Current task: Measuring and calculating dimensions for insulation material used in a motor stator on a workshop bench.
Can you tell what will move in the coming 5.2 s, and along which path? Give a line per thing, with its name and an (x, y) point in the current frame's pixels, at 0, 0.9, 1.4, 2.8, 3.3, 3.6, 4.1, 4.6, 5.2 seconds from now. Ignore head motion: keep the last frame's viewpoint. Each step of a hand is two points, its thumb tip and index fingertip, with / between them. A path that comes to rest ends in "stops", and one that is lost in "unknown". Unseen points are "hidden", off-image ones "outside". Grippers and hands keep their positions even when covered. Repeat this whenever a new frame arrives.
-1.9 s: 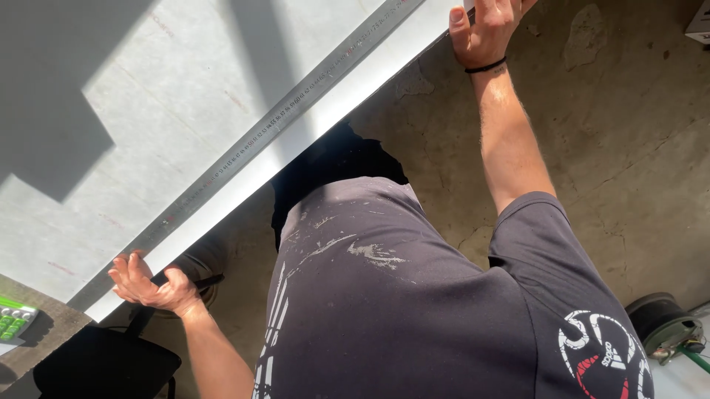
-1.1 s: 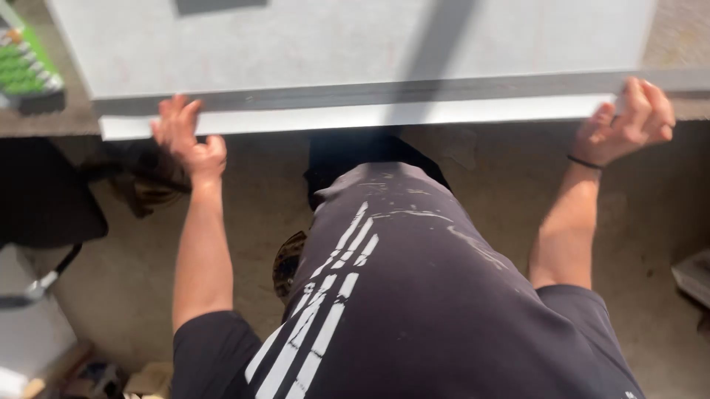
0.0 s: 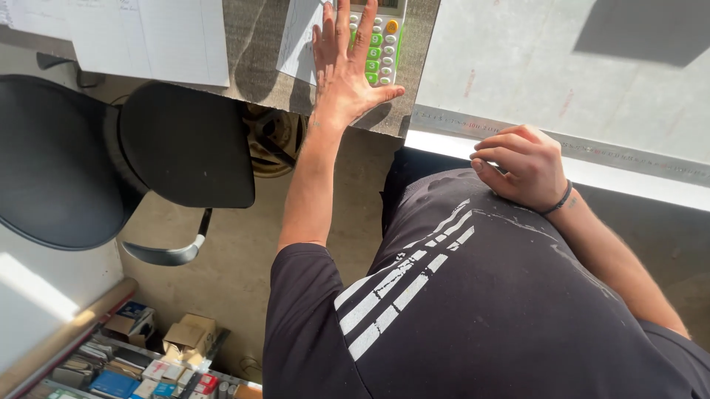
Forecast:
green and white calculator: (375, 39) (514, 46) (514, 60) (518, 63) (518, 64) (517, 65) (516, 66) (518, 69) (525, 55)
left hand: (404, 96)/(371, 9) (511, 110)/(513, 27) (470, 74)/(484, 40) (467, 71)/(489, 49) (465, 72)/(486, 51) (465, 72)/(485, 51) (464, 72)/(483, 52) (465, 75)/(485, 54) (468, 67)/(479, 47)
right hand: (475, 160)/(477, 161) (510, 124)/(545, 77) (512, 110)/(545, 61) (530, 113)/(529, 108) (538, 113)/(554, 91) (536, 111)/(553, 90) (538, 112)/(553, 89) (538, 112)/(551, 91) (541, 108)/(550, 95)

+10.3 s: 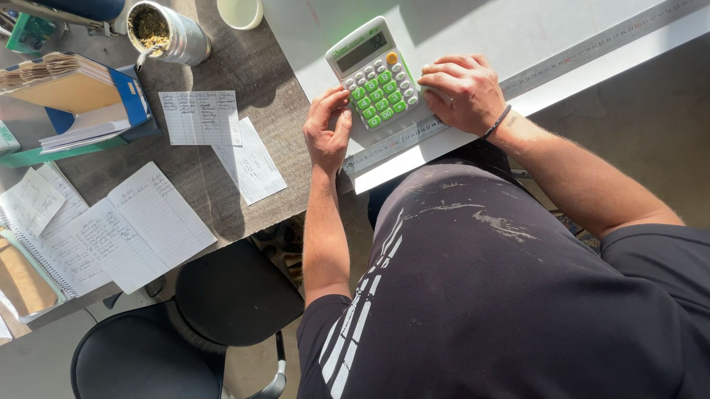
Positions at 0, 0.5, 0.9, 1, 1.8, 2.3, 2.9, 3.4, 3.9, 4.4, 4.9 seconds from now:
green and white calculator: (374, 73) (373, 73) (372, 73) (372, 73) (373, 74) (373, 74) (371, 75) (372, 73) (333, 103) (235, 160) (226, 182)
narrow white paper slip: (250, 163) (250, 163) (250, 163) (250, 163) (250, 163) (250, 163) (250, 163) (250, 163) (250, 163) (250, 163) (236, 133)
left hand: (347, 116)/(346, 93) (347, 116)/(346, 93) (348, 115)/(346, 92) (348, 115)/(346, 92) (348, 115)/(347, 94) (347, 116)/(347, 94) (346, 116)/(347, 94) (348, 115)/(348, 93) (382, 135)/(303, 93) (284, 159)/(209, 164) (285, 127)/(242, 119)
right hand: (428, 92)/(423, 82) (429, 84)/(423, 80) (419, 86)/(422, 81) (418, 87)/(422, 82) (416, 88)/(422, 82) (416, 90)/(420, 82) (415, 87)/(418, 76) (392, 100)/(394, 53) (388, 167)/(361, 107) (381, 172)/(356, 150) (381, 161)/(364, 152)

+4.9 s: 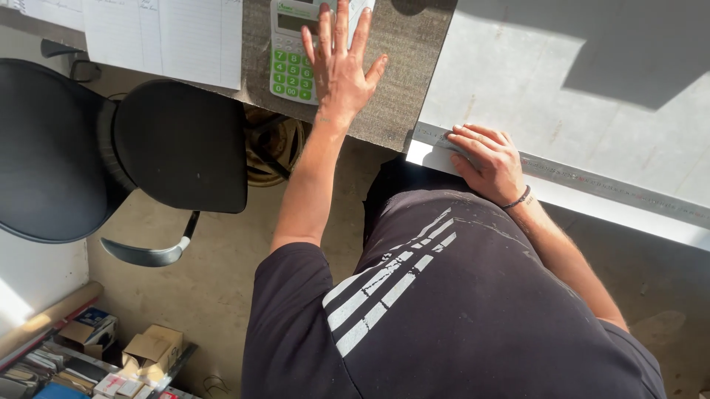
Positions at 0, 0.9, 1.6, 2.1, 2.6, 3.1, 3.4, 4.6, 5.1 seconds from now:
long steel ruler: (605, 186) (605, 186) (605, 186) (689, 212) outside (704, 226) (697, 227) (668, 223) (683, 225)
green and white calculator: (297, 50) (263, 44) stops
large white insulation sheet: (582, 83) (582, 83) (582, 83) (582, 83) outside (677, 105) (673, 108) (667, 92) outside
narrow white paper slip: (357, 17) (306, 16) hidden hidden hidden hidden hidden hidden hidden
paper note with handwritten table: hidden (331, 17) (322, 30) stops
left hand: (387, 52)/(363, 8) (353, 48)/(334, 25) (480, 144)/(489, 125) (611, 217)/(629, 196) (628, 205)/(634, 168) (608, 172)/(589, 119) (598, 171)/(581, 121) (609, 168)/(598, 120) (613, 170)/(618, 124)
right hand: (453, 156)/(449, 137) (450, 157)/(446, 144) (510, 153)/(509, 146) outside outside outside outside outside unknown

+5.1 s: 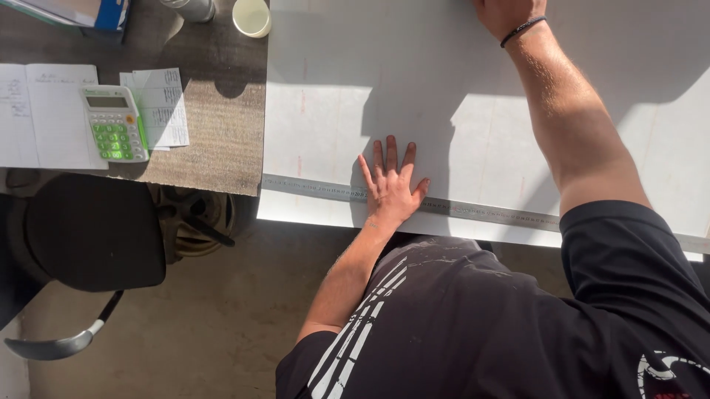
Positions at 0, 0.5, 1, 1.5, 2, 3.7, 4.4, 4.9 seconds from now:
long steel ruler: (505, 216) (499, 213) (474, 210) (489, 231) (501, 239) (490, 220) (511, 209) (543, 195)
large white insulation sheet: (466, 94) (478, 105) (459, 110) (468, 110) (462, 91) (457, 102) (450, 99) (406, 83)
left hand: (428, 182)/(413, 146) (423, 182)/(413, 146) (421, 184)/(406, 146) (416, 198)/(402, 160) (412, 200)/(400, 166) (414, 177)/(395, 143) (428, 152)/(405, 114) (421, 134)/(400, 102)

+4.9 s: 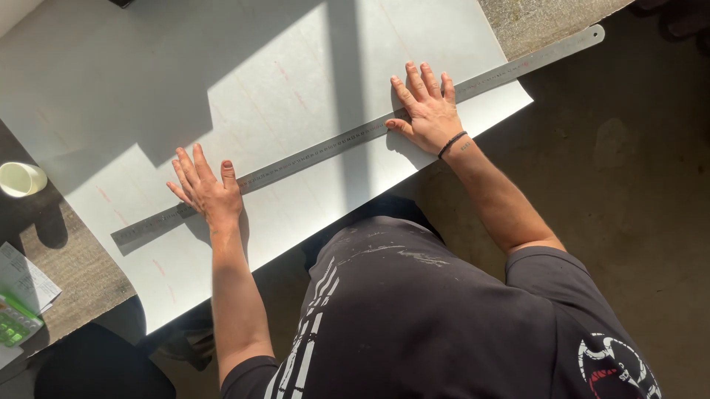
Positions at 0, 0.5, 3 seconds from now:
long steel ruler: (372, 131) (371, 121) (279, 168)
large white insulation sheet: (255, 105) (261, 110) (224, 150)
left hand: (227, 161)/(196, 147) (190, 245)/(152, 251) (88, 211)/(60, 207)
right hand: (387, 124)/(395, 77) (394, 122)/(395, 75) (297, 154)/(270, 142)

